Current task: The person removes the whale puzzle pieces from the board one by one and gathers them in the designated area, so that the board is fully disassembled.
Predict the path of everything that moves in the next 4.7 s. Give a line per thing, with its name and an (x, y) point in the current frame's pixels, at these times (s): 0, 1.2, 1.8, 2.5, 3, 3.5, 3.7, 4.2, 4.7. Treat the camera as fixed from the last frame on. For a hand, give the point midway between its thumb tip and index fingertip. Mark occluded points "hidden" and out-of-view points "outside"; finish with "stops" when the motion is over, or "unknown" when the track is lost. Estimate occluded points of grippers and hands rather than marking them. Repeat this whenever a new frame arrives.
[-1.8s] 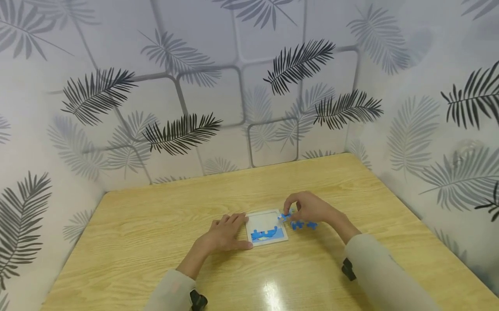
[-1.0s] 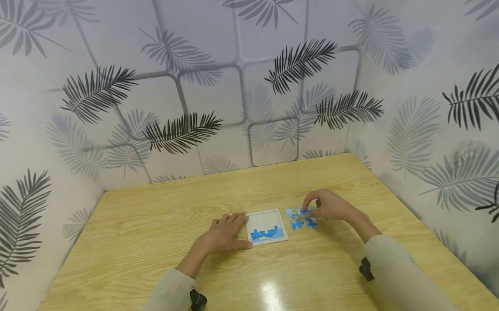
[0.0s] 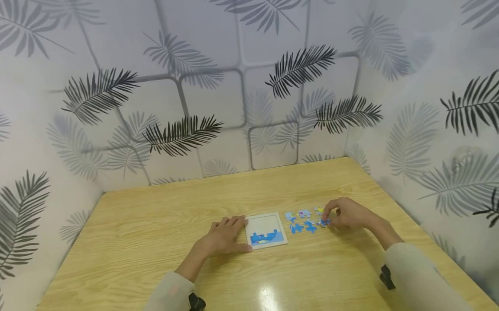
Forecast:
right hand: (322, 218) (317, 216) (286, 216) (260, 227) (255, 233) stops

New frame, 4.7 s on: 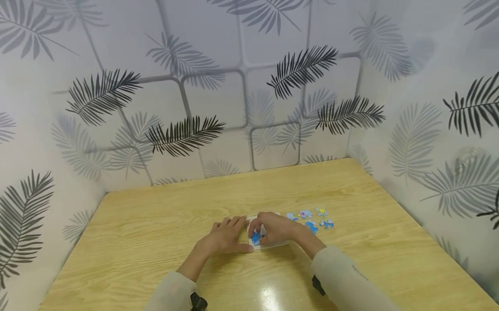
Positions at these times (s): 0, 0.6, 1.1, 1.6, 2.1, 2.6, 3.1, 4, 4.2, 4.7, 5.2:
blue and white jigsaw corner piece: (257, 238) (261, 236) (277, 237) (294, 239) (301, 244) stops
right hand: (257, 234) (260, 232) (275, 232) (292, 234) (300, 238) (302, 237) (289, 230) (267, 232) stops

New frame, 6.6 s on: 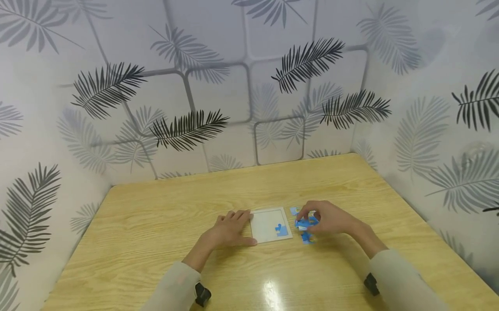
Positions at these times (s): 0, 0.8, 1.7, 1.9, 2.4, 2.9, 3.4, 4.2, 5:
blue whale-belly jigsaw piece: (303, 225) (319, 231) (322, 236) stops
light blue jigsaw corner piece: (281, 230) (281, 230) (281, 230) (281, 230) (281, 230) (281, 230) (281, 230) (283, 229) (300, 227)
right hand: (300, 219) (317, 225) (320, 230) (320, 231) (310, 222) (288, 219) (279, 226) (279, 226) (297, 224)

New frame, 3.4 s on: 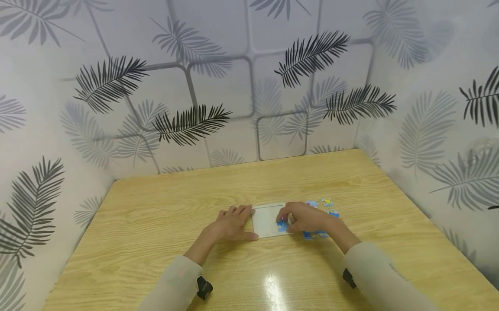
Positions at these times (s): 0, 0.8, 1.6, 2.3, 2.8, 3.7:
light blue jigsaw corner piece: (282, 225) (284, 225) (301, 222) (323, 222) (340, 227) (341, 228)
right hand: (281, 222) (281, 222) (299, 219) (318, 217) (333, 222) (334, 222)

